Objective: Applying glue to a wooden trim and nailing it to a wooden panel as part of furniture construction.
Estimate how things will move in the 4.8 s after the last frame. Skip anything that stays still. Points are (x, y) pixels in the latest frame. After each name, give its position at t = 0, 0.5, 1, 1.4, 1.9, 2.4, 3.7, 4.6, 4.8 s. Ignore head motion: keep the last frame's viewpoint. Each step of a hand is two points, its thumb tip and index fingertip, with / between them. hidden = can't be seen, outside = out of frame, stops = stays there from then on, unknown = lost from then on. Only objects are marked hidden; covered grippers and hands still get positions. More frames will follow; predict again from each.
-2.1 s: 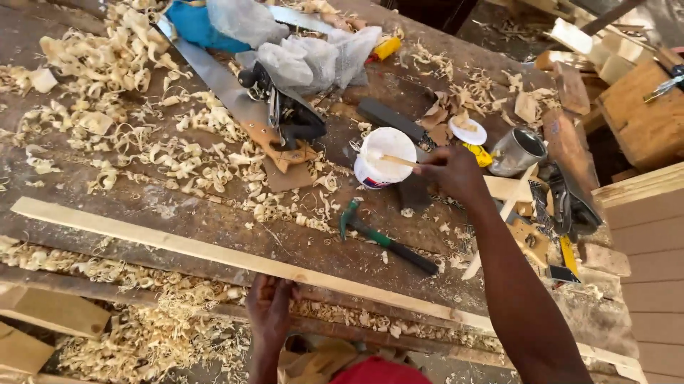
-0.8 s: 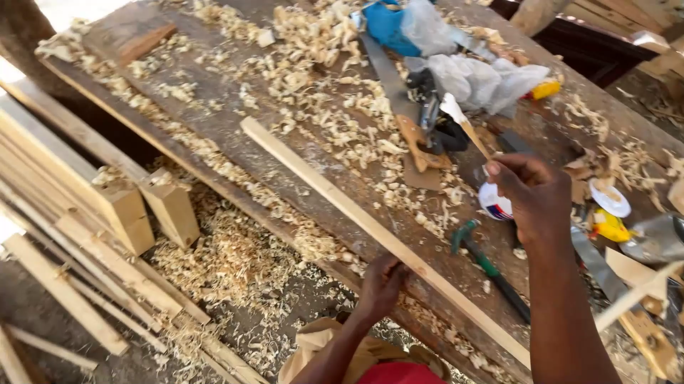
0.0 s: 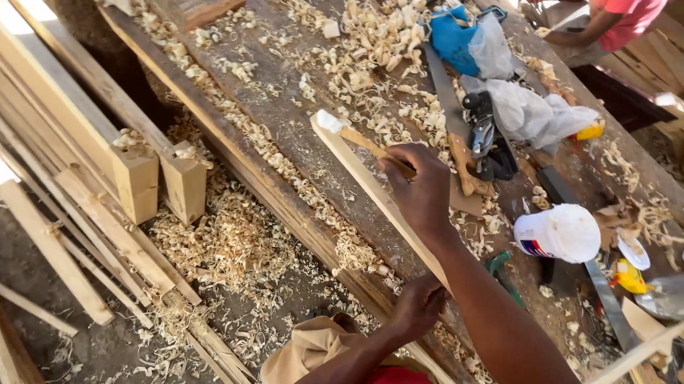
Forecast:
long thin wooden trim strip: (440, 275) (410, 236) (437, 270) (452, 292) (478, 310) (479, 317) (492, 328) (491, 322) (485, 321)
small wooden glue applicator stick: (361, 140) (390, 180) (430, 224) (464, 269) (499, 317) (527, 348) outside outside (634, 266)
left hand: (443, 291)/(449, 300) (442, 290)/(447, 299) (439, 289)/(451, 274) (433, 288)/(446, 274) (446, 291)/(453, 301) (442, 290)/(451, 291) (456, 294)/(462, 305) (455, 293)/(464, 300) (450, 294)/(455, 305)
right hand: (382, 161)/(388, 151) (417, 202)/(420, 189) (460, 250)/(461, 241) (486, 295)/(487, 286) (527, 358)/(526, 347) outside outside outside (664, 290)/(653, 281)

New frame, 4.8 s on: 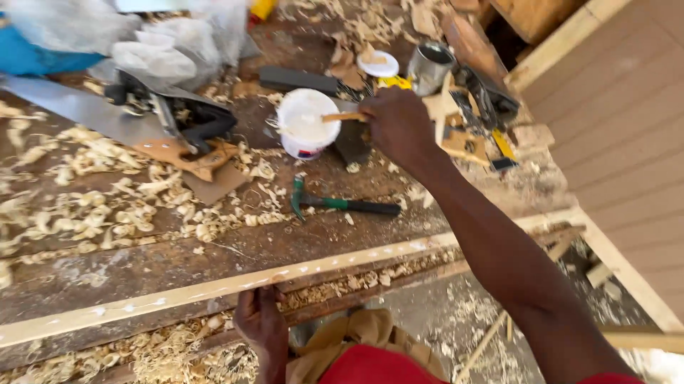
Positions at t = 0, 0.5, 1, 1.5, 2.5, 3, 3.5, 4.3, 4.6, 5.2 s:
long thin wooden trim strip: (310, 268) (300, 268) (311, 265) (312, 265) (313, 266) (316, 264) (318, 263) (315, 260) (316, 262) (346, 257)
small wooden glue applicator stick: (342, 116) (307, 126) (304, 126) (307, 134) (324, 107) (314, 114) (315, 118) (362, 124) (420, 158) (482, 258)
left hand: (265, 284)/(276, 289) (264, 286)/(274, 295) (268, 285)/(275, 289) (266, 283)/(275, 287) (266, 281)/(269, 273) unknown
right hand: (371, 115)/(362, 113) (332, 112)/(322, 118) (325, 116)/(322, 118) (325, 118)/(323, 121) (347, 100)/(343, 106) (329, 112)/(326, 117) (338, 114)/(334, 122) (378, 142)/(380, 132) (441, 191)/(440, 180) (500, 289)/(497, 286)

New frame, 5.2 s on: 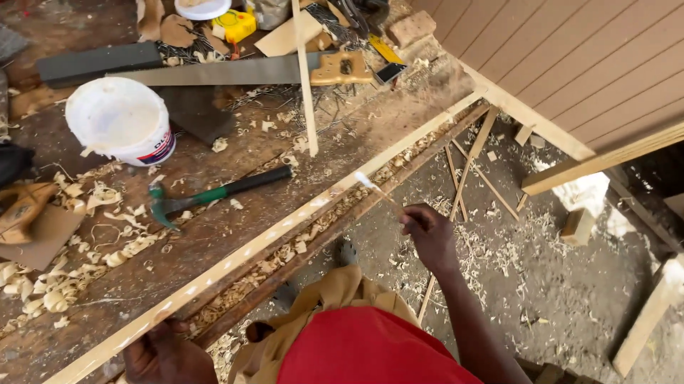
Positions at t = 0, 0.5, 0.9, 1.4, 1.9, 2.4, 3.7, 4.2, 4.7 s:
long thin wooden trim strip: (237, 258) (246, 255) (250, 254) (248, 255) (250, 253) (248, 254) (238, 264) (237, 267) (230, 274)
small wooden glue applicator stick: (381, 193) (399, 181) (417, 168) (434, 152) (433, 155) (418, 163) (342, 223) (325, 236) (280, 272)
left hand: (154, 324)/(171, 322) (152, 324)/(152, 311) (147, 326)/(147, 322) (151, 328)/(146, 325) (150, 324)/(148, 323) (145, 324)/(152, 317) (163, 317)/(174, 328) (170, 322)/(180, 329) (173, 319)/(184, 327)
right hand: (405, 218)/(402, 215) (425, 202)/(423, 195) (442, 187)/(441, 181) (455, 172)/(454, 166) (446, 179)/(443, 178) (435, 192)/(431, 185) (368, 252)/(362, 248) (351, 264)/(345, 257) (319, 291)/(313, 282)

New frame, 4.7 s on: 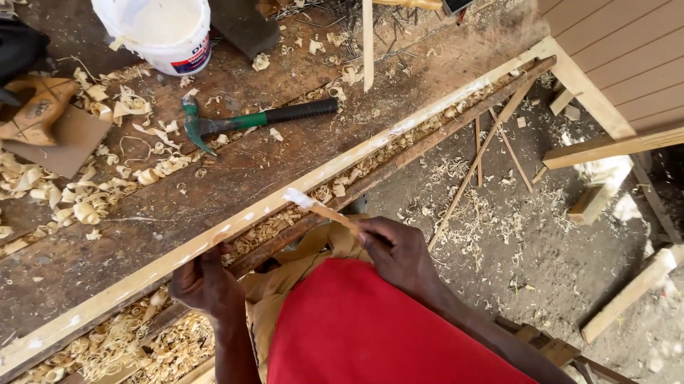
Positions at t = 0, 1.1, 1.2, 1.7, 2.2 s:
long thin wooden trim strip: (267, 206) (250, 222) (253, 221) (224, 228) (229, 211)
small wooden glue applicator stick: (324, 211) (197, 22) outside (140, 15) outside
left hand: (208, 244)/(221, 254) (220, 237)/(220, 239) (221, 243)/(232, 233) (176, 262)/(181, 254) (182, 243)/(181, 235)
right hand: (364, 236)/(357, 226) (290, 26)/(251, 14) outside outside outside

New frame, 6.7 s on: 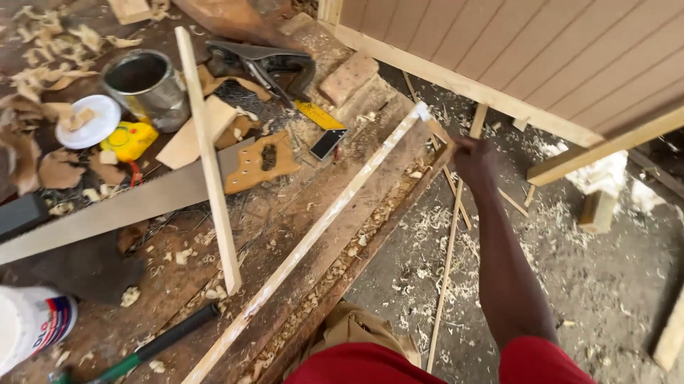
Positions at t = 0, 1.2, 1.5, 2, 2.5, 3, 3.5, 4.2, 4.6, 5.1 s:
small wooden glue applicator stick: (436, 127) (324, 278) (272, 356) outside outside outside outside outside outside outside
right hand: (454, 152)/(444, 142) (349, 318)/(342, 294) outside/(296, 366) outside outside outside outside outside outside outside

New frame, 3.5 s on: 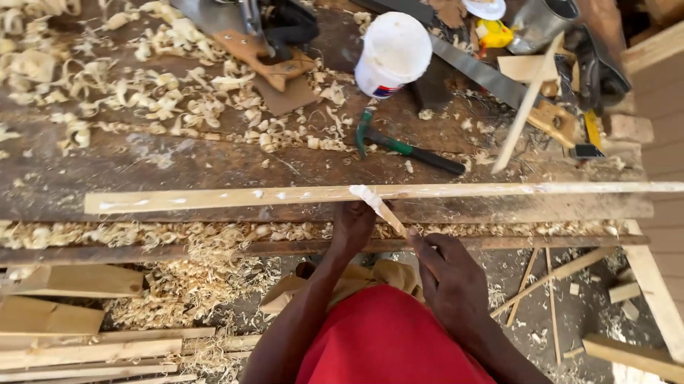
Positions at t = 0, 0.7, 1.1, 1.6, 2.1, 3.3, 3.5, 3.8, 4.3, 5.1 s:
long thin wooden trim strip: (390, 192) (390, 192) (386, 192) (379, 192) (379, 190) (358, 200) (347, 208) (367, 188) (375, 188) (375, 189)
small wooden glue applicator stick: (383, 211) (351, 223) (414, 220) (409, 216) (378, 212) (234, 200) (226, 199) (305, 185) (402, 54) (439, 42)
left hand: (377, 202)/(382, 211) (383, 204)/(392, 204) (383, 200)/(390, 202) (381, 199)/(387, 209) (375, 202)/(374, 215) (310, 191)/(314, 189) (288, 199)/(281, 198) (365, 205)/(375, 206) (374, 203)/(382, 195) (374, 196)/(385, 204)
right hand: (422, 259)/(411, 232) (387, 264)/(376, 238) (441, 266)/(438, 242) (435, 262)/(430, 239) (402, 261)/(398, 234) (296, 230)/(279, 210) (306, 231)/(289, 211) (363, 194)/(349, 185) (430, 43)/(423, 49) (463, 62)/(461, 42)

